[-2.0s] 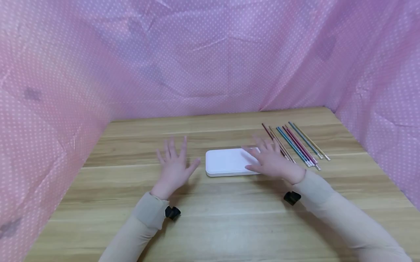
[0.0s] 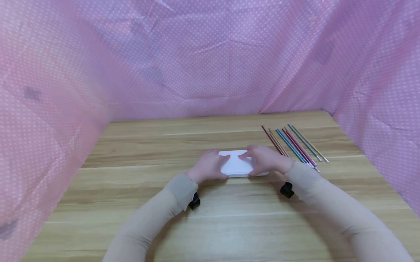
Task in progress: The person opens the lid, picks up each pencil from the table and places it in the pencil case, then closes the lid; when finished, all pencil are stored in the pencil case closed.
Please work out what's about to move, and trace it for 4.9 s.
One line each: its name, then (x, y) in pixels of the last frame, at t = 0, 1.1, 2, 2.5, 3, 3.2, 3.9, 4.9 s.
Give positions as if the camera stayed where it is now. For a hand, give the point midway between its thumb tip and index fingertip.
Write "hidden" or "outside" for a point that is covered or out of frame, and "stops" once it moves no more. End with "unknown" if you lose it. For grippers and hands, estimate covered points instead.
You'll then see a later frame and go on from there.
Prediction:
left hand: (227, 166) (229, 168) (230, 168) (231, 166) (219, 164) (218, 164) (216, 161) (215, 162)
right hand: (243, 167) (243, 168) (243, 168) (244, 167) (246, 165) (246, 164) (248, 158) (248, 133)

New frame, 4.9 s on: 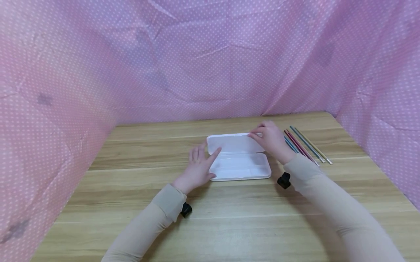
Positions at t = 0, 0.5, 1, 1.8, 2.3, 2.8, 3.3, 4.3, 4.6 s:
right hand: (249, 135) (247, 133) (246, 138) (247, 140) (257, 135) (274, 131) (298, 129) (315, 141) (314, 143)

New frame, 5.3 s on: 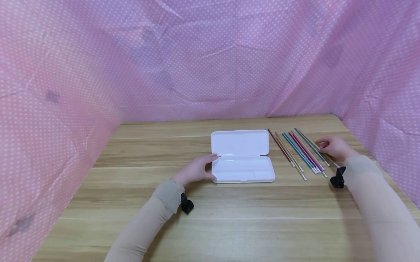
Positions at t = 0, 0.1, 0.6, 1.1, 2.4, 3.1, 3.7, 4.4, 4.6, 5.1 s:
yellow pencil: (319, 148) (319, 148) (322, 146) (311, 136) (254, 148) (246, 156) (244, 161) (242, 165) stops
right hand: (320, 148) (321, 149) (322, 144) (313, 137) (257, 150) (249, 157) (247, 162) (241, 166) stops

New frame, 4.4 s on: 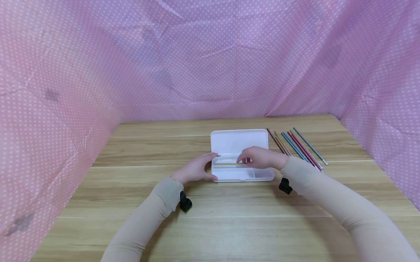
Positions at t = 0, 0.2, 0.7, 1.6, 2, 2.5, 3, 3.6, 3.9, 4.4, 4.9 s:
right hand: (241, 165) (240, 166) (240, 167) (242, 164) (247, 161) (265, 154) (282, 148) (302, 140) (312, 141) (317, 143) (314, 144)

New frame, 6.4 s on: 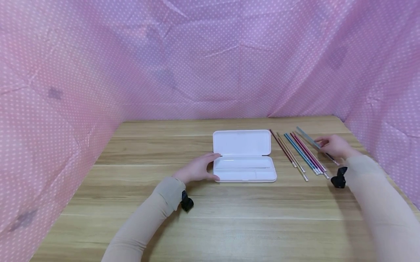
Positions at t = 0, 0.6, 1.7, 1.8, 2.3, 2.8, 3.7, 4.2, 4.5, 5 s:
teal pencil: (317, 145) (312, 141) (286, 140) (283, 138) (268, 141) (253, 150) (244, 164) stops
right hand: (320, 147) (314, 142) (289, 141) (286, 141) (272, 144) (258, 152) (246, 165) (245, 167) (245, 167) (246, 163)

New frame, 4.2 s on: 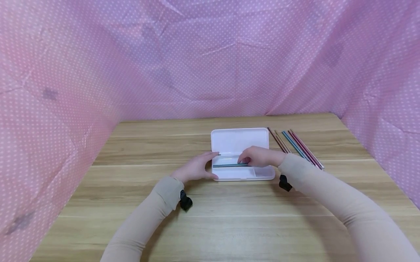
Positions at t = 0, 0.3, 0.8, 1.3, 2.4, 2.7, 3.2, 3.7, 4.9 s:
right hand: (242, 165) (242, 165) (244, 161) (254, 156) (288, 142) (302, 140) (311, 141) (308, 144) (310, 147)

